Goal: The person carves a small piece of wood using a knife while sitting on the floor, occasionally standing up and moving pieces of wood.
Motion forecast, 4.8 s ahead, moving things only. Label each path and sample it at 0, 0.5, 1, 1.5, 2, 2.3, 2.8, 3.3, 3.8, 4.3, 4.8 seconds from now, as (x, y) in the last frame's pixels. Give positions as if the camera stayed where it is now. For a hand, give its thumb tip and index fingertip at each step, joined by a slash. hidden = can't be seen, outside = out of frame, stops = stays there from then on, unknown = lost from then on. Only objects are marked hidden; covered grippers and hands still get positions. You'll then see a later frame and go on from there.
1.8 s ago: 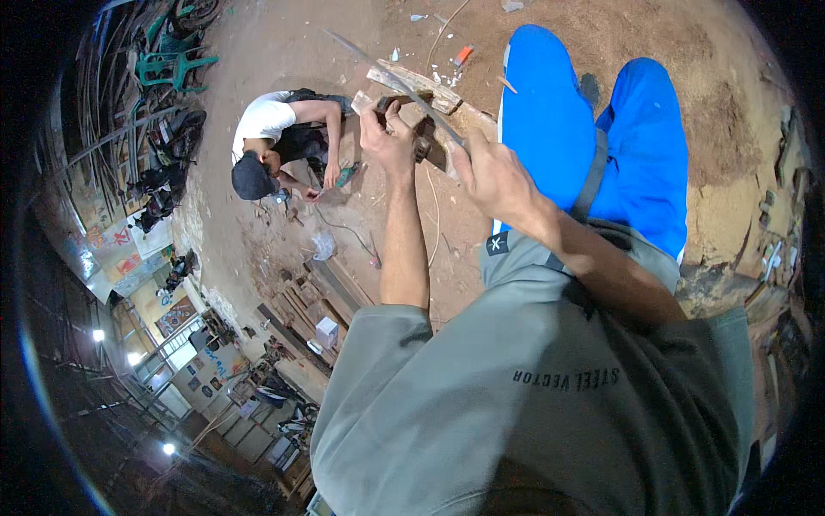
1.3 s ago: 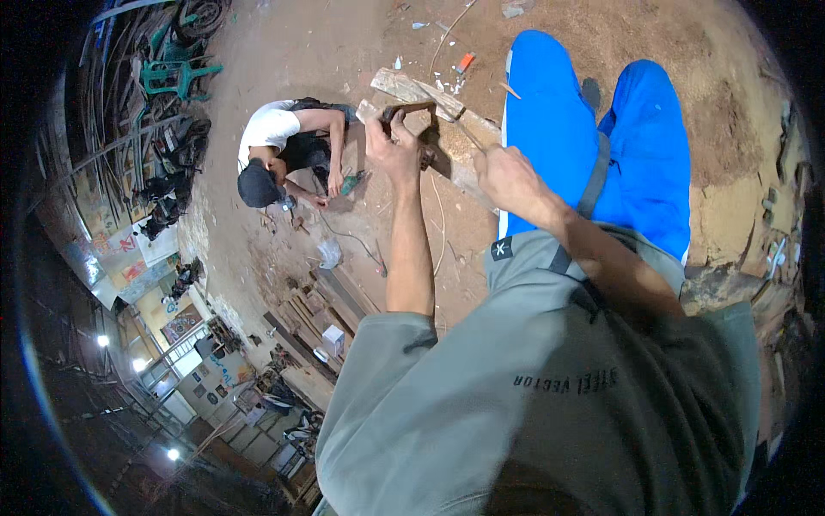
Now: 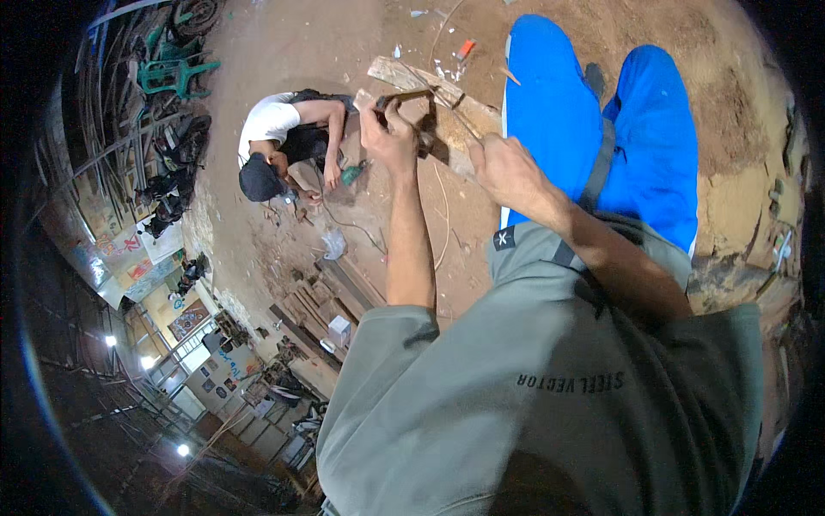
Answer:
long knife with wooden handle: (455, 114) (471, 127) (432, 94) (444, 109) (461, 118) (468, 123) (470, 129) (460, 125) (465, 125) (457, 101) (479, 112)
right hand: (473, 151)/(490, 155) (473, 153)/(489, 159) (471, 145)/(482, 149) (463, 152)/(481, 158) (472, 156)/(488, 161) (482, 159)/(500, 165) (497, 175)/(495, 150) (486, 161)/(489, 144) (487, 158)/(496, 146) (487, 145)/(494, 129) (499, 148)/(505, 133)

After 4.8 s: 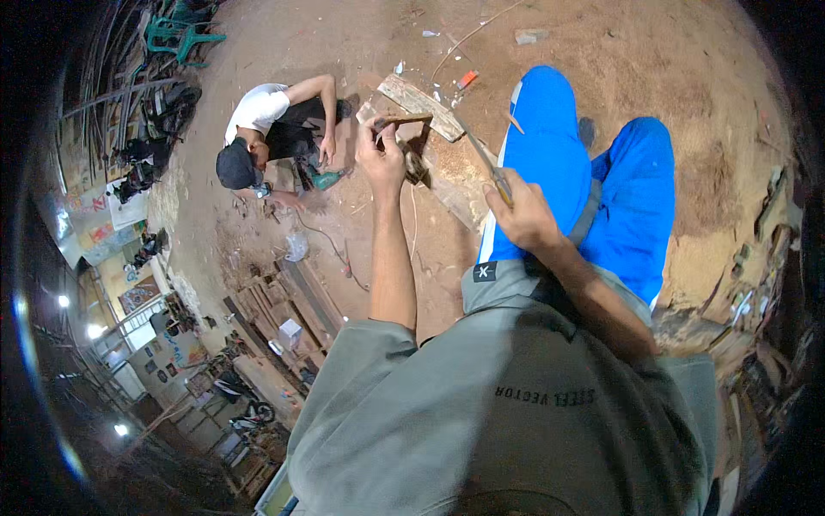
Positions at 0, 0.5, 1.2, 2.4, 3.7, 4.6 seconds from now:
long knife with wooden handle: (480, 154) (475, 168) (492, 158) (461, 149) (466, 158) (447, 153)
small flat brown wood piece: (407, 119) (378, 126) (427, 136) (421, 119) stops
left hand: (390, 125)/(385, 120) (395, 119)/(383, 110) (436, 148)/(422, 140) (419, 124)/(412, 116) (395, 119)/(382, 120) (392, 126)/(381, 126)
right hand: (493, 192)/(499, 178) (485, 199)/(494, 182) (485, 191)/(493, 165) (494, 191)/(498, 179) (474, 184)/(483, 174) (475, 194)/(487, 195)

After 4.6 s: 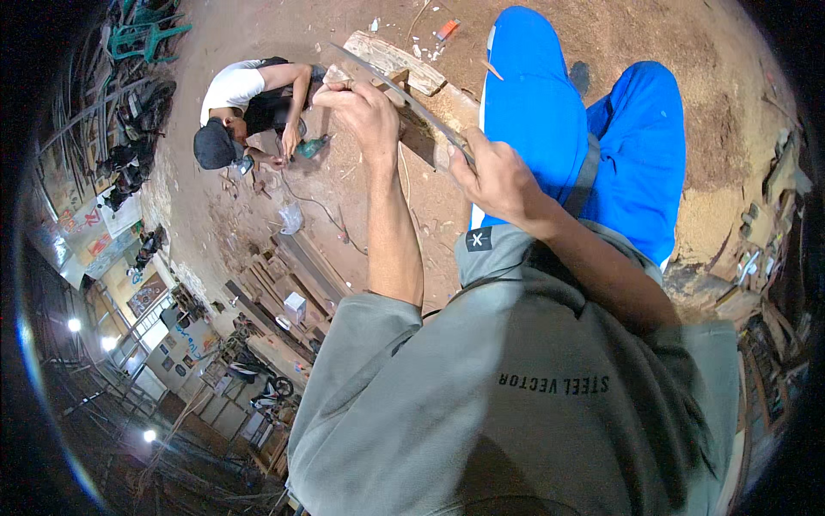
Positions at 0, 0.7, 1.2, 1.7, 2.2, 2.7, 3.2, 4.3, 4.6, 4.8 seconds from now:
long knife with wooden handle: (420, 108) (419, 95) (456, 95) (476, 74) (473, 62) (189, 157) (366, 56) (444, 35) (504, 58) (503, 62)
small flat brown wood piece: (391, 81) (383, 89) (446, 47) stops
left hand: (357, 87)/(345, 88) (351, 91)/(340, 94) (395, 92)/(380, 91) (432, 95)/(414, 85) (399, 112)/(382, 107) (356, 58)/(333, 70) (347, 60)/(328, 70) (366, 60)/(336, 64) (359, 49)/(329, 70) (357, 51)/(327, 74)
right hand: (456, 151)/(471, 151) (450, 141)/(464, 140) (472, 141)/(487, 144) (495, 124)/(502, 125) (489, 127)/(500, 119) (343, 308)/(327, 220) (412, 109)/(393, 91) (473, 39)/(476, 35) (504, 60)/(511, 58) (509, 64)/(519, 62)

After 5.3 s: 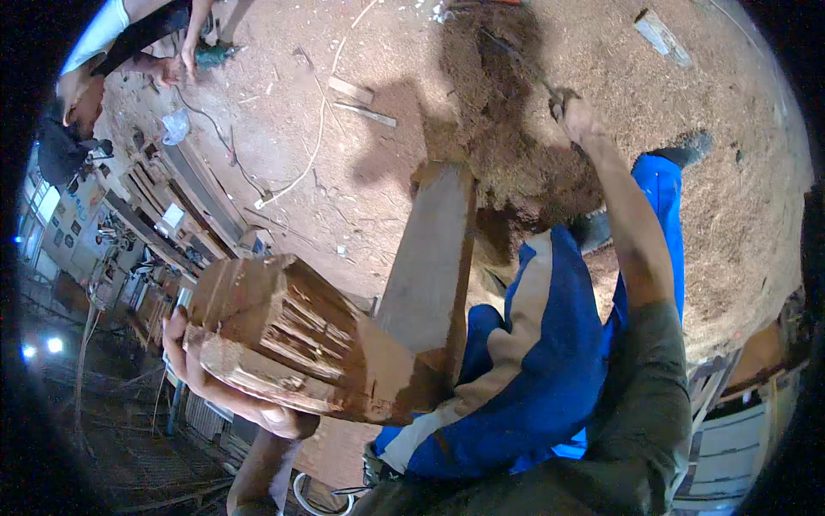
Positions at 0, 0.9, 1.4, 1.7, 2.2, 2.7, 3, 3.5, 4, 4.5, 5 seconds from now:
long knife with wooden handle: (534, 72) (545, 96) (530, 66) (470, 14) (460, 5) (540, 43) (726, 118) hidden (660, 493) (599, 442) outside
small flat brown wood piece: hidden hidden hidden hidden (470, 38) (548, 96) (674, 229) outside (596, 491) (612, 460) (615, 455)
left hand: (285, 412)/(183, 327) (248, 449)/(224, 366) (281, 460)/(249, 388) (240, 441)/(185, 360) (248, 364)/(177, 293) (291, 373)/(199, 319) (298, 331)/(208, 298) outside (607, 419)/(607, 384) (602, 407)/(586, 378) (601, 403)/(586, 378)
right hand: (558, 103)/(566, 91) (553, 107)/(562, 111) (532, 91)/(541, 86) (481, 50)/(497, 44) (483, 56)/(489, 49) (545, 102)/(558, 92) (663, 190)/(666, 192) outside (629, 475)/(622, 470) (592, 455)/(601, 447) outside

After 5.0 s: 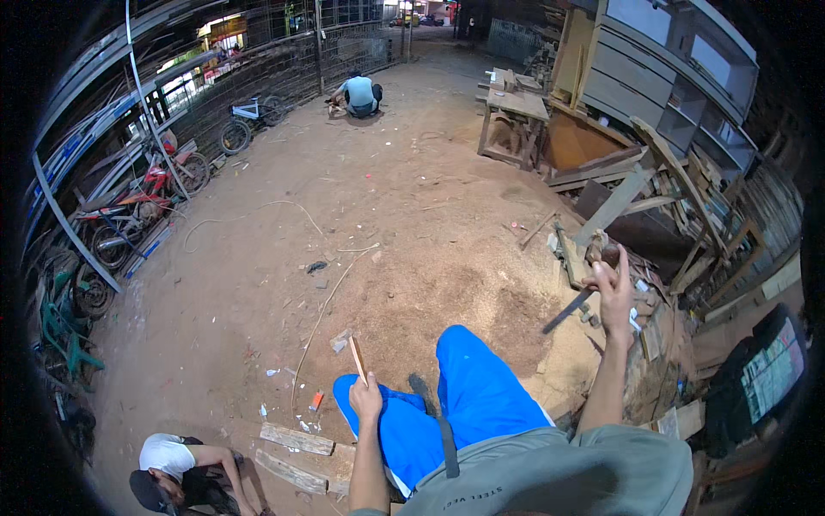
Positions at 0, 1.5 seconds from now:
long knife with wooden handle: (574, 304) (497, 214)
right hand: (599, 267)/(619, 246) (558, 220)/(551, 194)

